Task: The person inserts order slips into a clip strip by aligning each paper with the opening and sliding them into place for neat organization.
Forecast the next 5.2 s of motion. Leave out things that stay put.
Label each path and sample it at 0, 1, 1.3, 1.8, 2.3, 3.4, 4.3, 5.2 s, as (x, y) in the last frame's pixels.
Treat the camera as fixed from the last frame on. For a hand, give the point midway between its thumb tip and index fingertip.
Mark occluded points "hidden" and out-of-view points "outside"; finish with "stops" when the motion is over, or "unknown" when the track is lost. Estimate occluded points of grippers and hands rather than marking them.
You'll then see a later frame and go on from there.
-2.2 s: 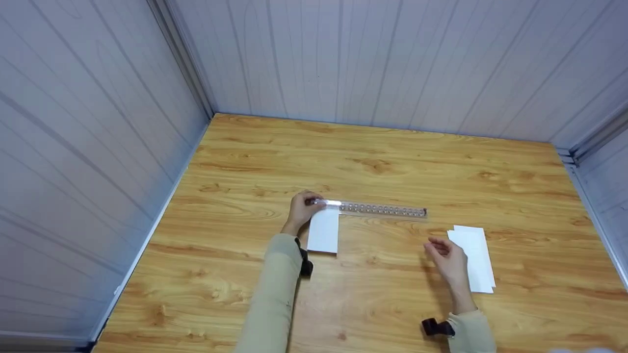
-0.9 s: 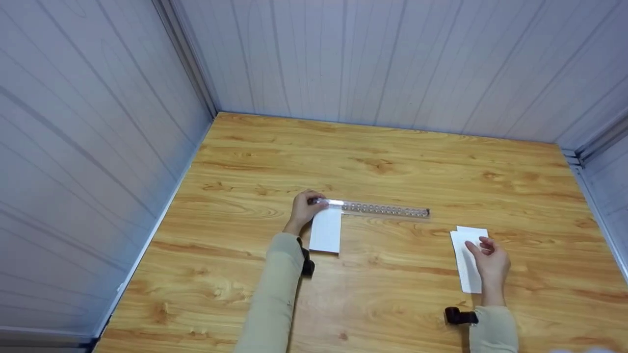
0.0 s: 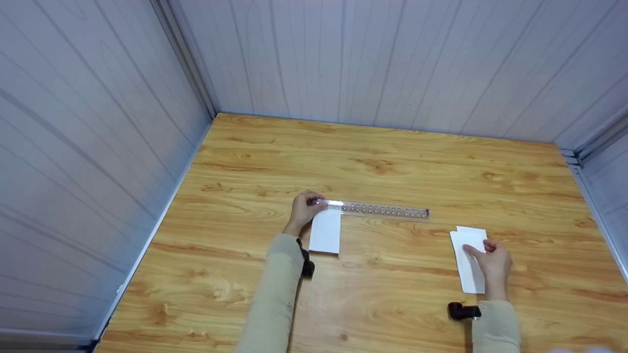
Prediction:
white paper order slip: (473, 259) (473, 260) (473, 260) (474, 261) (473, 261) (452, 249) (437, 246) (429, 240)
right hand: (472, 243) (476, 245) (477, 246) (476, 246) (479, 243) (457, 232) (442, 232) (433, 229)

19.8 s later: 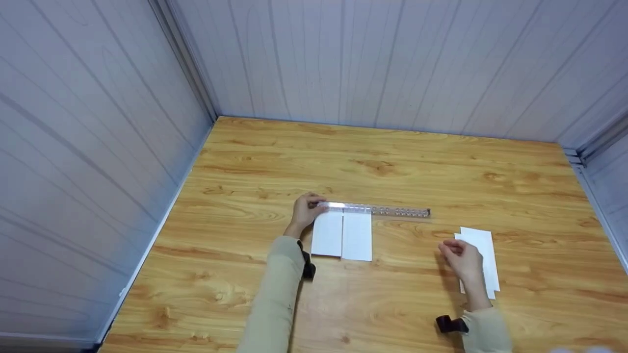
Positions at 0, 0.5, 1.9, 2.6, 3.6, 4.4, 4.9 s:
white paper order slip: (476, 266) (476, 266) (474, 265) (474, 265) (471, 265) (464, 262) (454, 256)
right hand: (440, 242) (459, 248) (472, 252) (474, 252) (477, 250) (473, 245) (463, 240)

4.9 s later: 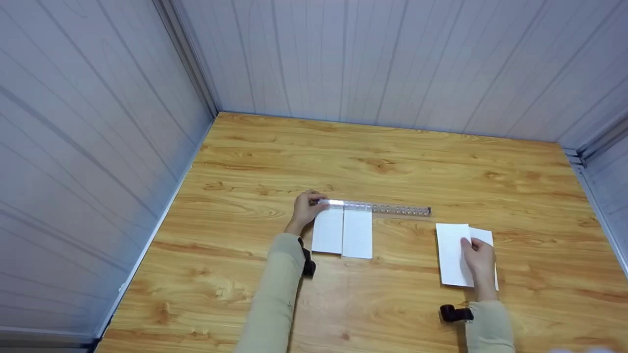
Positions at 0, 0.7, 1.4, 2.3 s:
white paper order slip: (454, 255) (443, 248) (435, 244) hidden
right hand: (464, 239) (450, 233) (441, 230) unknown

